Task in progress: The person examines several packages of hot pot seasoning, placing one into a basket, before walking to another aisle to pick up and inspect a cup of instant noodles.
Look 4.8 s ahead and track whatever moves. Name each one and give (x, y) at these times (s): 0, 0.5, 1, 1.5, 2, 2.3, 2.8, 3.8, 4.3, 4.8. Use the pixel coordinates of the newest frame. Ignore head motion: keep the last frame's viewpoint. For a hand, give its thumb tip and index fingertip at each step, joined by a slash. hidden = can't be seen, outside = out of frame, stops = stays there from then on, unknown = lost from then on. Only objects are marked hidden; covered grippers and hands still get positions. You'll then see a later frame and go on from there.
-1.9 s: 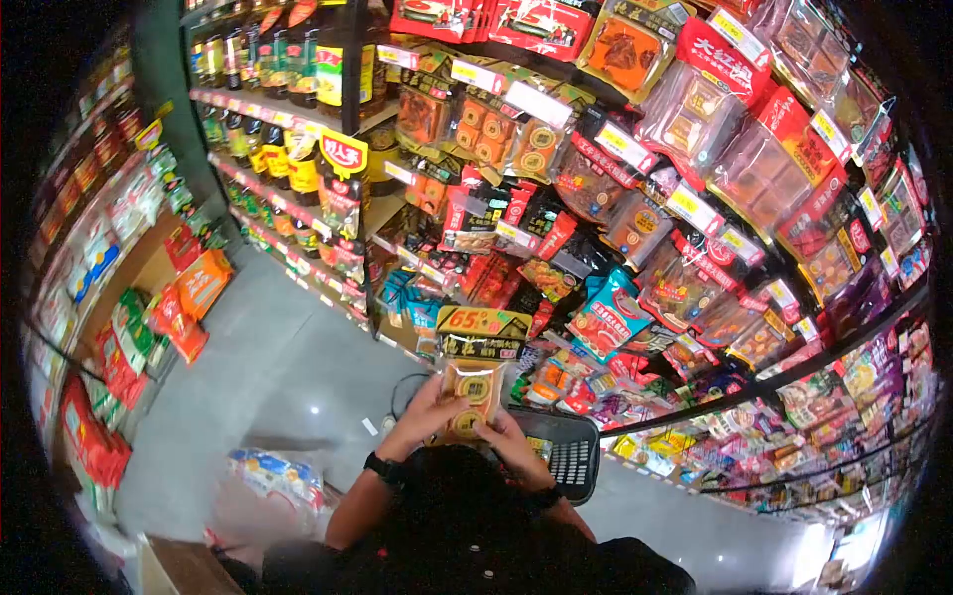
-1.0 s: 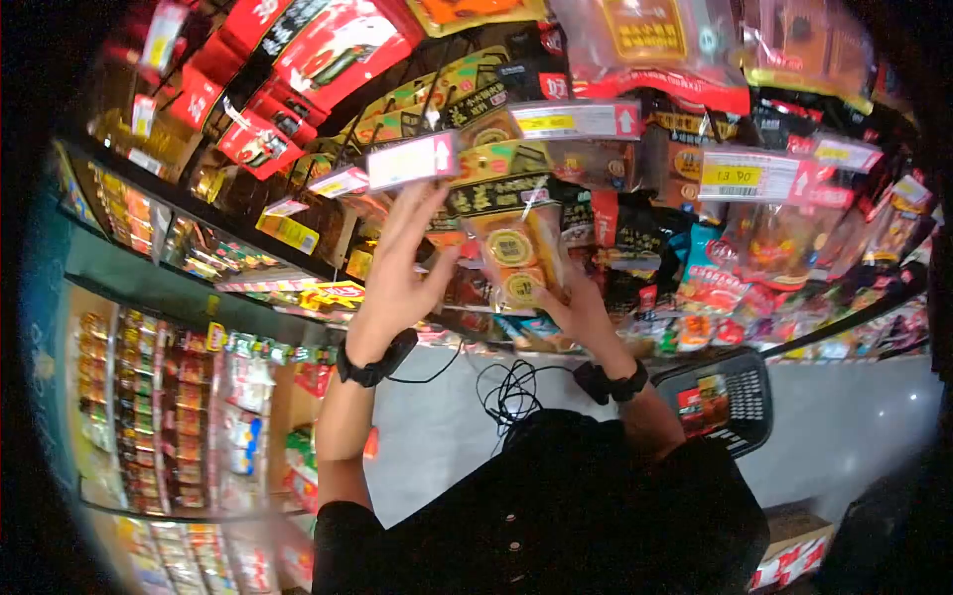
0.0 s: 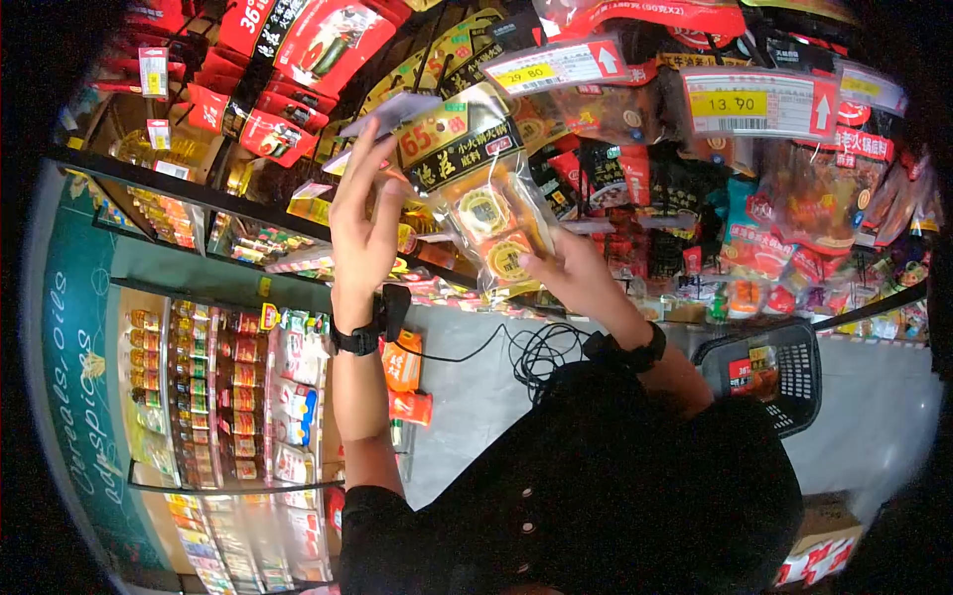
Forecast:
gold 65° hot pot seasoning pack: (478, 193) (474, 188) (479, 180) (497, 174) (514, 146) (512, 134) stops
left hand: (395, 180)/(392, 139) (403, 185)/(398, 144) (421, 191)/(414, 144) (479, 180)/(441, 129) (495, 136)/(456, 94) (517, 122)/(473, 78) (598, 368)/(607, 352) (719, 381)/(722, 373) (717, 398)/(720, 392) (722, 399)/(720, 394)
right hand: (523, 260)/(527, 237) (520, 249)/(532, 232) (520, 230)/(531, 212) (517, 234)/(526, 214) (518, 197)/(529, 178) (603, 265)/(624, 230) (760, 521)/(765, 519) (748, 396)/(744, 393) (772, 384)/(767, 375) (772, 387)/(768, 379)

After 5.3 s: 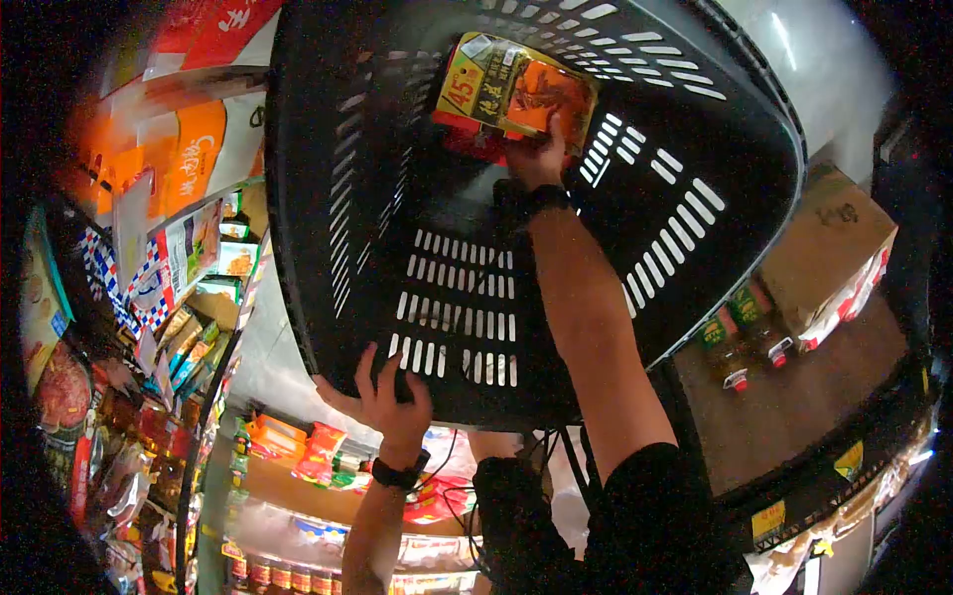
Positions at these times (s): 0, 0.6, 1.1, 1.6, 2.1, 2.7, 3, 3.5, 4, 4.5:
gold 45° pack with orange seasoning block: (517, 92) (527, 181) hidden hidden hidden hidden hidden hidden hidden hidden
left hand: (406, 371)/(395, 360) (425, 411)/(394, 377) outside unknown
right hand: (558, 111)/(531, 97) (577, 225)/(560, 200) unknown

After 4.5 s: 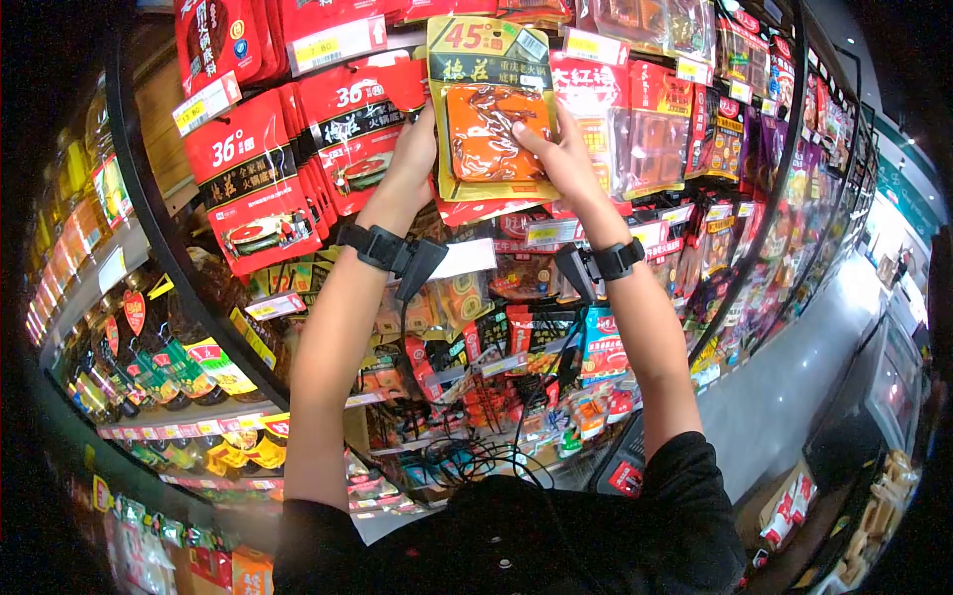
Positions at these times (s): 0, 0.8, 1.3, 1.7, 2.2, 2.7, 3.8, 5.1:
gold 45° pack with orange seasoning block: (493, 110) (494, 101) (487, 93) (489, 116) (471, 110) stops
red 36° hot pot seasoning pouch: (474, 210) (472, 194) (440, 144) (440, 141) (348, 169) (351, 163) (354, 134) (359, 135)
left hand: (436, 99)/(461, 103) (445, 105)/(462, 102) (444, 94)/(456, 86) (429, 122)/(433, 115) (313, 170)/(311, 161) (332, 183)/(332, 159) (280, 264)/(277, 244) (287, 274)/(284, 256)
right hand: (516, 127)/(528, 102) (517, 114)/(527, 82) (488, 83)/(489, 41) (472, 83)/(479, 50) (431, 106)/(449, 77) (399, 181)/(418, 123) (386, 134)/(406, 112) (388, 130)/(410, 111)

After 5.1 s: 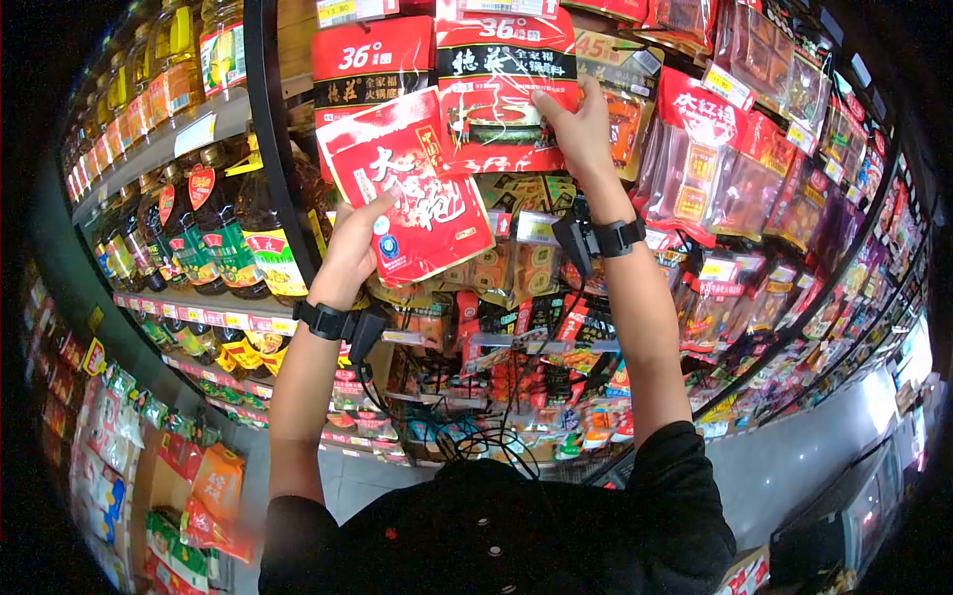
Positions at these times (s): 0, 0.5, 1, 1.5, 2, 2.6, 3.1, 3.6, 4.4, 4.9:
red gold-edged pouch with white calligraphy: (407, 187) (407, 192) (402, 192) (403, 203) (408, 208) (401, 196) (449, 79) outside outside outside
left hand: (394, 188)/(393, 172) (396, 194)/(394, 176) (389, 196)/(386, 179) (389, 208)/(388, 189) (395, 213)/(394, 194) (391, 209)/(389, 186) (436, 89)/(433, 65) outside (562, 7)/outside (555, 83)/(555, 28)
right hand: (536, 92)/(558, 82) (539, 92)/(559, 80) (540, 83)/(559, 73) (539, 95)/(560, 86) (538, 100)/(557, 90) (529, 103)/(555, 93) (508, 116)/(502, 98) outside outside outside

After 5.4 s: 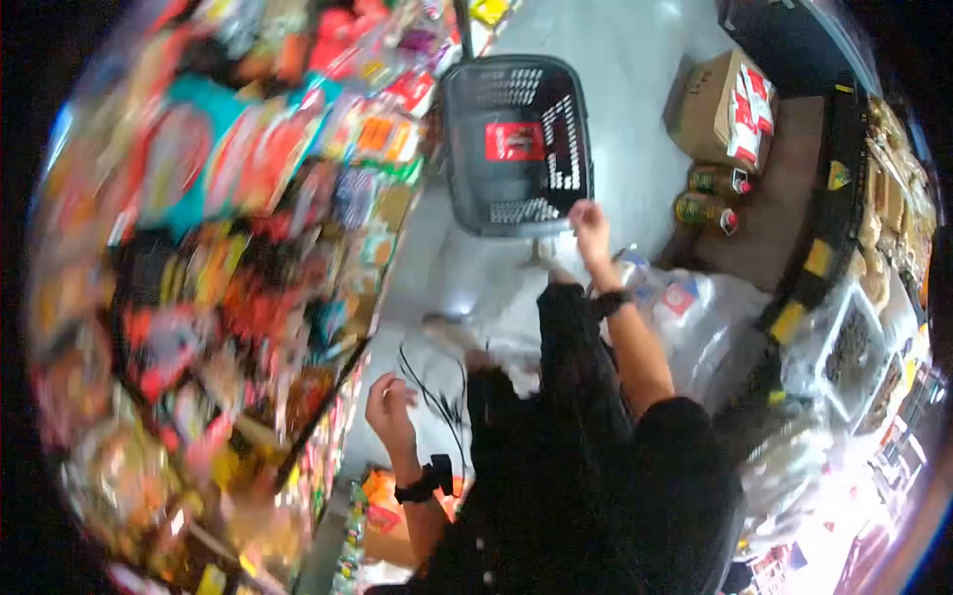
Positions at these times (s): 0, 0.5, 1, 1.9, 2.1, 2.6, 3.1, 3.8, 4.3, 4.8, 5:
red seasoning pouch with dark round emblem: (514, 141) (513, 137) (514, 144) (510, 151) (471, 182) (252, 580) hidden hidden hidden hidden hidden
left hand: (395, 382)/(394, 373) (466, 181)/(465, 165) (481, 184)/(477, 177) (484, 218)/(472, 205) (455, 284)/(443, 271) (313, 564)/(262, 549) unknown
right hand: (573, 208)/(570, 207) (522, 141)/(521, 127) (518, 155)/(526, 137) (514, 169)/(514, 154) (486, 213)/(460, 168) (314, 594)/outside unknown

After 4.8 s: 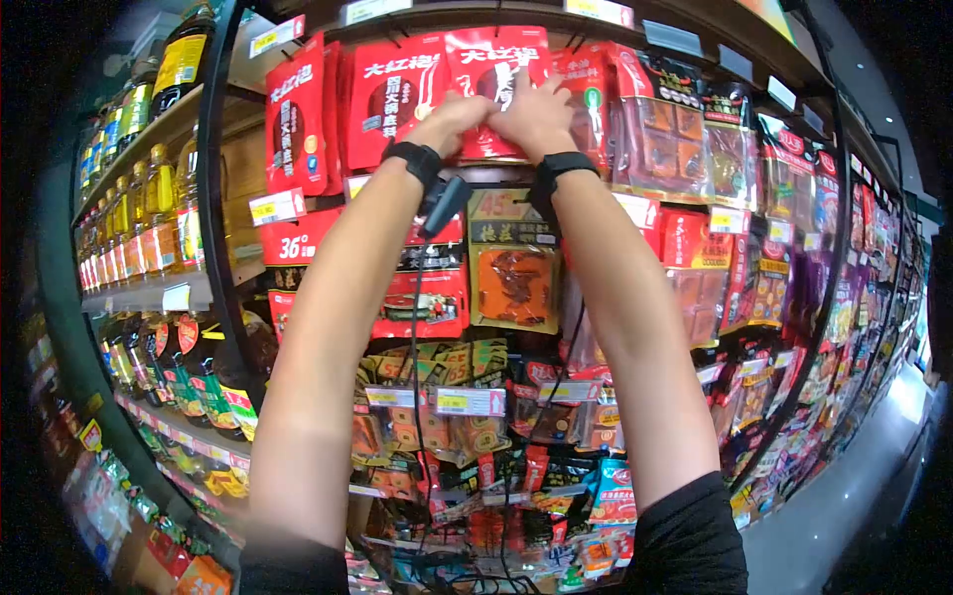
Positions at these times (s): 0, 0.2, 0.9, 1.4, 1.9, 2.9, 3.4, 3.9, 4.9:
red seasoning pouch with dark round emblem: (496, 86) (457, 78) hidden hidden hidden hidden hidden hidden hidden
left hand: (494, 104)/(483, 112) (440, 182)/(423, 155) unknown
right hand: (485, 110)/(534, 70) (447, 124)/(487, 76) outside unknown

